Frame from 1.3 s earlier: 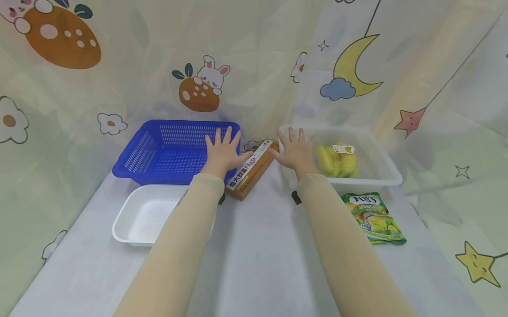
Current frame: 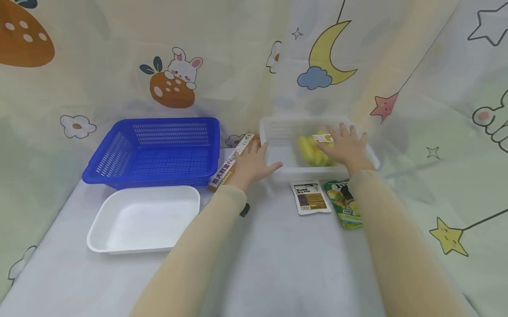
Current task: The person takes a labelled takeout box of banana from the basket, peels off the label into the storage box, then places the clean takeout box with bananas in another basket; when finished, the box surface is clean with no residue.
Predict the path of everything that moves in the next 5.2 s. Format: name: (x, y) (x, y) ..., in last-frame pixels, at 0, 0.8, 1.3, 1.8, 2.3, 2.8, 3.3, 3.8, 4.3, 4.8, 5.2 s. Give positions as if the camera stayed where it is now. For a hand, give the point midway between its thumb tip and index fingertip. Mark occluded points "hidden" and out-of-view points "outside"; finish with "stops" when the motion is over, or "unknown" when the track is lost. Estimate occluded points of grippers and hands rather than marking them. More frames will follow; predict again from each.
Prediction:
clear plastic box of bananas: (316, 150) (316, 150) (316, 150) (317, 148) (317, 148) (320, 145) (322, 140) (317, 136) (306, 136) (292, 142) (282, 148)
white banana label sticker: (322, 138) (322, 138) (322, 138) (322, 137) (322, 136) (325, 132) (327, 126) (322, 121) (311, 121) (297, 127) (286, 133)
left hand: (276, 151) (281, 158) (280, 159) (280, 159) (281, 159) (281, 159) (280, 159) (273, 147) (268, 127) (256, 117) (251, 116)
right hand: (324, 133) (344, 150) (338, 149) (336, 150) (337, 149) (341, 145) (344, 139) (340, 135) (332, 136) (320, 141) (311, 147)

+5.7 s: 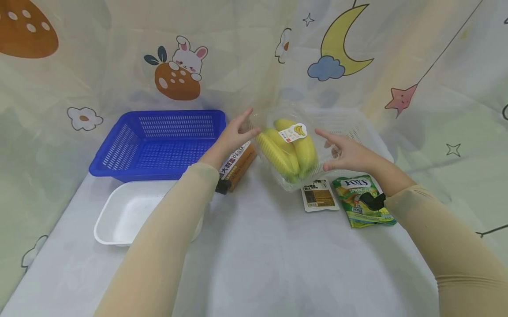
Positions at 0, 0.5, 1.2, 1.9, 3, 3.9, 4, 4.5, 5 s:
clear plastic box of bananas: (288, 148) (282, 153) (278, 157) (277, 158) (268, 180) (267, 202) stops
white banana label sticker: (293, 133) (283, 136) (280, 141) (277, 143) (268, 169) (265, 194) stops
left hand: (258, 116) (247, 128) (239, 142) (240, 146) (235, 181) (237, 209) stops
right hand: (319, 149) (317, 146) (323, 142) (325, 141) (310, 156) (302, 179) (302, 180) stops

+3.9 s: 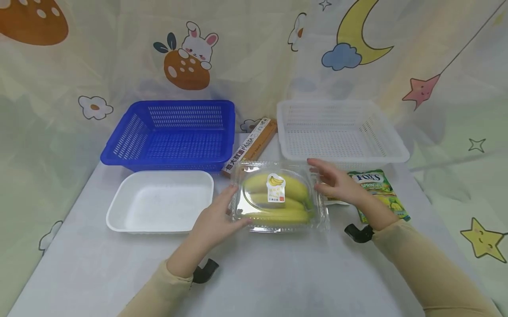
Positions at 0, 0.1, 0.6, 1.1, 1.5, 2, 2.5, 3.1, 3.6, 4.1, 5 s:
right hand: (314, 173) (313, 174) (313, 177) (311, 177) (310, 178) (311, 179) (290, 185) (286, 189) (281, 191) stops

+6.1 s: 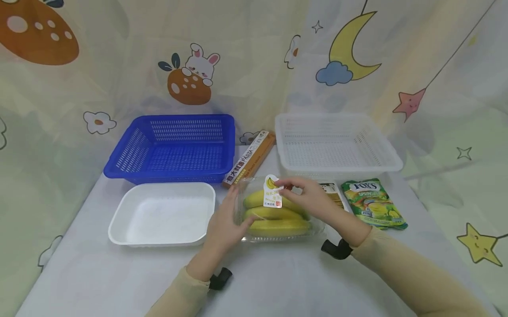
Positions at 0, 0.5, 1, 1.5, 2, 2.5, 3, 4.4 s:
white banana label sticker: (272, 192) (252, 186) (238, 185) (210, 184) (177, 190) (174, 209) (180, 218) (189, 223)
left hand: (249, 201) (199, 198) (150, 214) (127, 227) unknown
right hand: (278, 190) (257, 184) (243, 183) (215, 183) (181, 187) (174, 205) (180, 213) (189, 216)

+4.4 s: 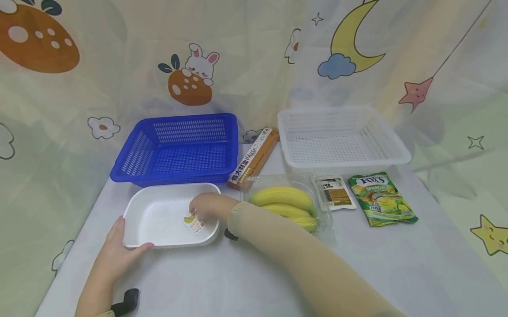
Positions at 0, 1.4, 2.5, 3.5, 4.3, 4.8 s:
clear plastic box of bananas: (286, 207) (286, 207) (286, 207) (279, 208) (273, 199) (243, 169)
left hand: (135, 231) (211, 202) (258, 211) (258, 208) (246, 201) (213, 168)
right hand: (195, 217) (255, 157) (317, 193) (315, 208) (311, 202) (280, 167)

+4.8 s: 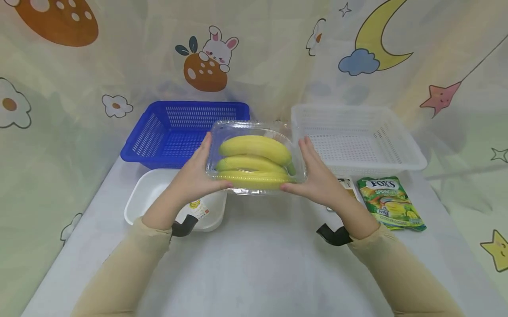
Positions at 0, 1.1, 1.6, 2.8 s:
clear plastic box of bananas: (256, 159) (208, 120) (203, 130) (201, 140)
right hand: (291, 162) (234, 118) (225, 126) (220, 142)

